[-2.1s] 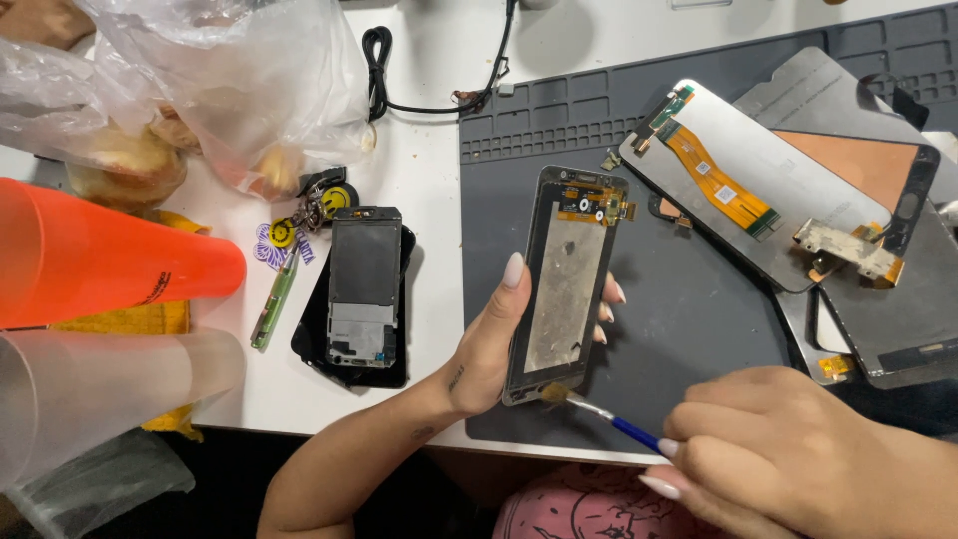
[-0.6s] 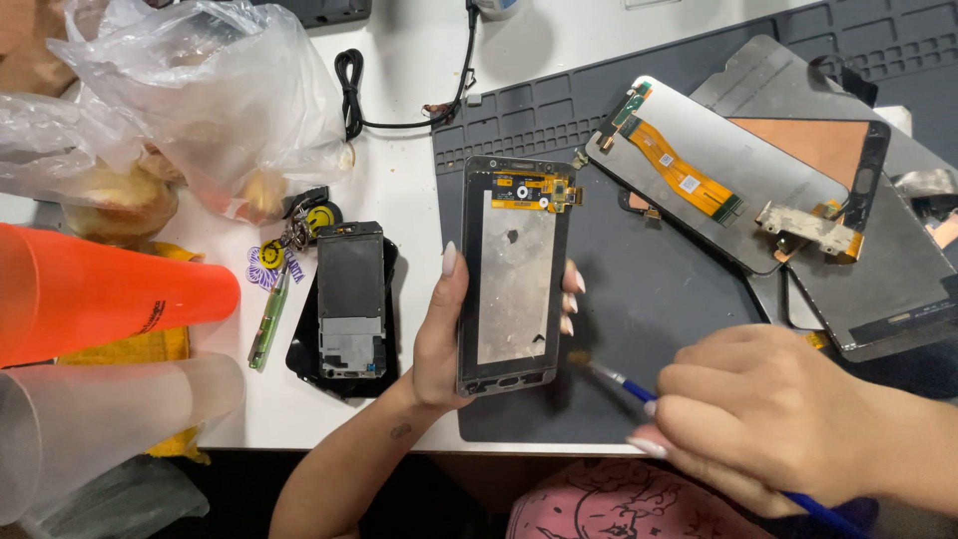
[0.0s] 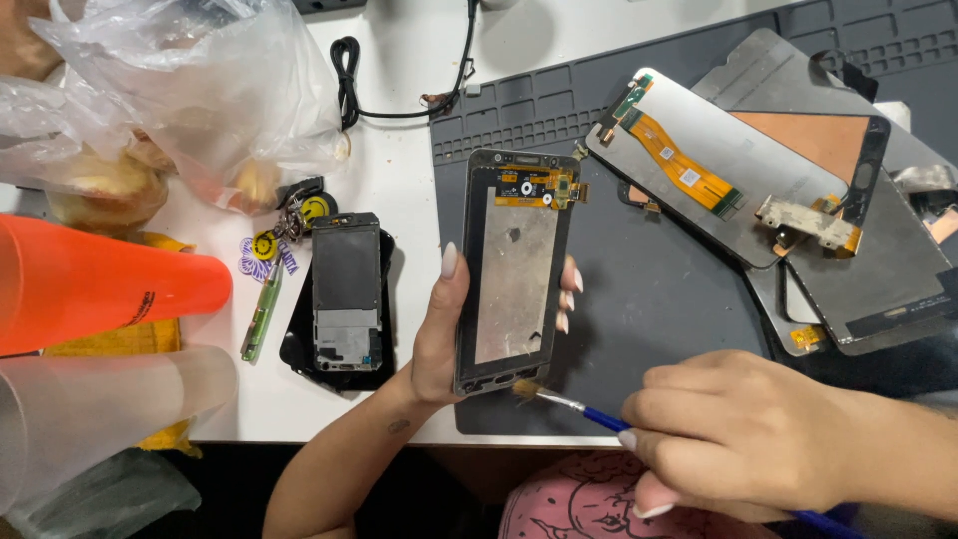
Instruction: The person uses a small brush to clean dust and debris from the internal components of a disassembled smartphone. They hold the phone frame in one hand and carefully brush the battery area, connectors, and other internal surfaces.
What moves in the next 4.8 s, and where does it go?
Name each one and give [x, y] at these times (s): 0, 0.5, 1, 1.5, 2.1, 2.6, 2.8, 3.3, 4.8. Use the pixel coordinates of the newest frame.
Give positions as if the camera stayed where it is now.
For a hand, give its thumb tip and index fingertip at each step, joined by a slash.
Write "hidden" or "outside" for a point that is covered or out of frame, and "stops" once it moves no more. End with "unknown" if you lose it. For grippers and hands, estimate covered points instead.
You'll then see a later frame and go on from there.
blue-handled small brush: [617, 425] [614, 416] [622, 405] [597, 423] [744, 472] [757, 478] [776, 450] [767, 433] [809, 331]
phone LCD panel with orange circuit strip: [515, 273] [520, 275] [514, 271] [534, 277] [523, 283] [511, 279] [506, 281] [523, 282] [528, 358]
phone front glass with white bezel: [515, 275] [519, 277] [514, 274] [532, 281] [520, 286] [508, 283] [503, 285] [521, 286] [558, 265]
left hand: [451, 251]/[567, 257] [455, 250]/[569, 257] [449, 248]/[564, 261] [476, 258]/[581, 267] [465, 259]/[572, 270] [455, 256]/[562, 264] [450, 259]/[561, 259] [465, 262]/[575, 265] [484, 294]/[595, 289]
right hand: [635, 481]/[659, 445] [632, 472]/[656, 443] [639, 449]/[672, 435] [633, 487]/[624, 446] [625, 426]/[676, 423] [649, 440]/[647, 429] [654, 394]/[687, 409] [677, 390]/[671, 385] [679, 320]/[710, 304]

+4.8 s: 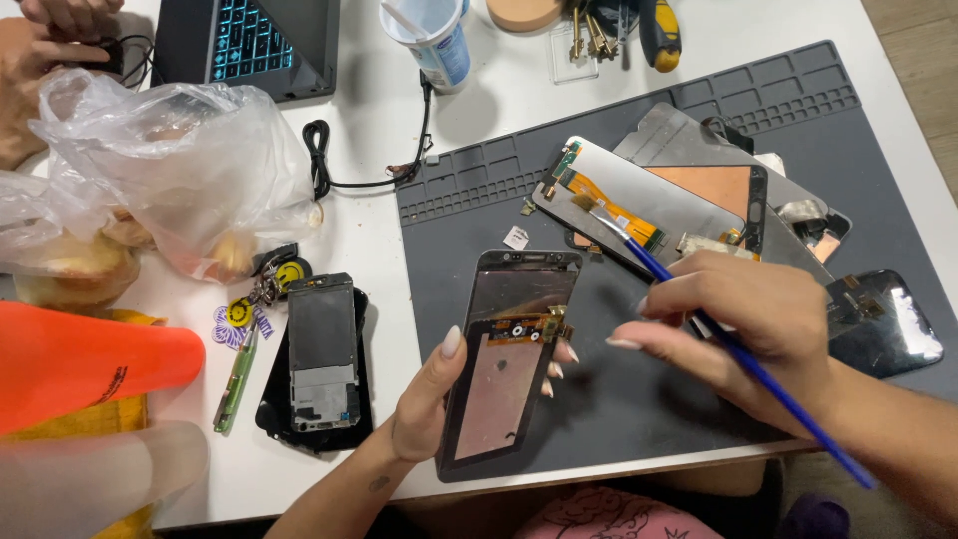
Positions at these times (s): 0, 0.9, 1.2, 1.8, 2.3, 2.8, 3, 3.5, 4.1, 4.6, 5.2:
blue-handled small brush: [724, 338] [683, 351] [754, 299] [791, 257] [819, 230] [791, 212] [779, 225] [764, 235] [753, 219] [668, 421] [667, 393]
phone LCD panel with orange circuit strip: [500, 389] [535, 379] [593, 321] [625, 277] [657, 272] [727, 367] [721, 384] [663, 353] [610, 309] [546, 269] [556, 268]
phone front glass with white bezel: [518, 302] [501, 323] [468, 320] [468, 321] [477, 330] [540, 328] [533, 324] [481, 348] stops
left hand: [455, 333]/[553, 322] [452, 336]/[527, 285] [418, 314]/[500, 266] [413, 312]/[504, 269] [419, 322]/[515, 281] [525, 367]/[522, 283] [553, 362]/[501, 276] [565, 398]/[519, 283] [554, 402]/[496, 295] [524, 350]/[459, 294] [528, 349]/[470, 301]
right hand: [623, 340]/[647, 324] [598, 345]/[613, 349] [677, 292]/[685, 302] [729, 257]/[736, 259] [763, 227]/[767, 218] [778, 235]/[765, 242] [767, 257]/[762, 256] [732, 250]/[730, 255] [717, 206]/[697, 201] [640, 392]/[615, 371] [635, 400]/[612, 370]

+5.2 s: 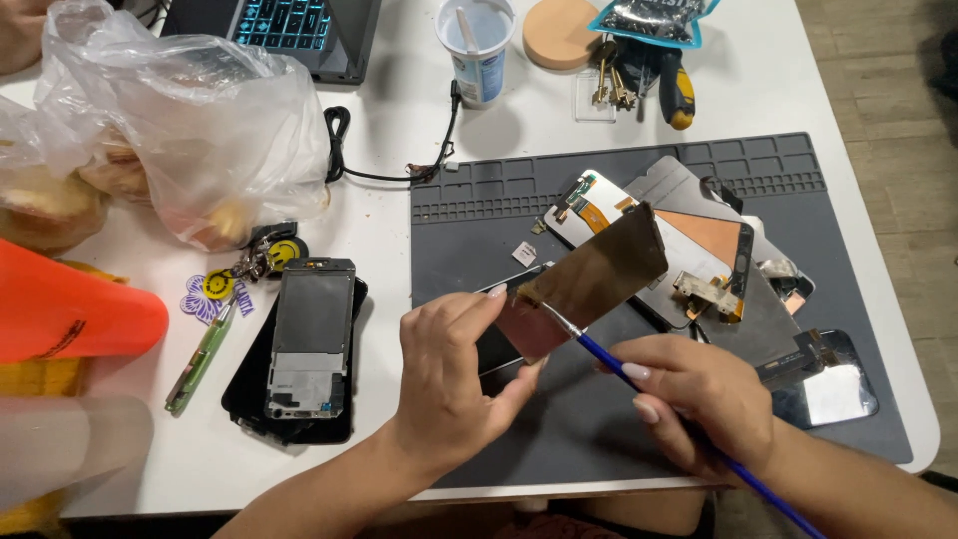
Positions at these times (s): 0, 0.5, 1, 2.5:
blue-handled small brush: [674, 409] [687, 418] [714, 429] [778, 376]
phone LCD panel with orange circuit strip: [581, 281] [575, 276] [565, 265] [573, 277]
left hand: [537, 357]/[498, 300] [537, 357]/[494, 296] [524, 349]/[479, 281] [544, 360]/[503, 297]
right hand: [642, 414]/[624, 383] [645, 406]/[631, 391] [657, 393]/[639, 398] [732, 317]/[721, 332]

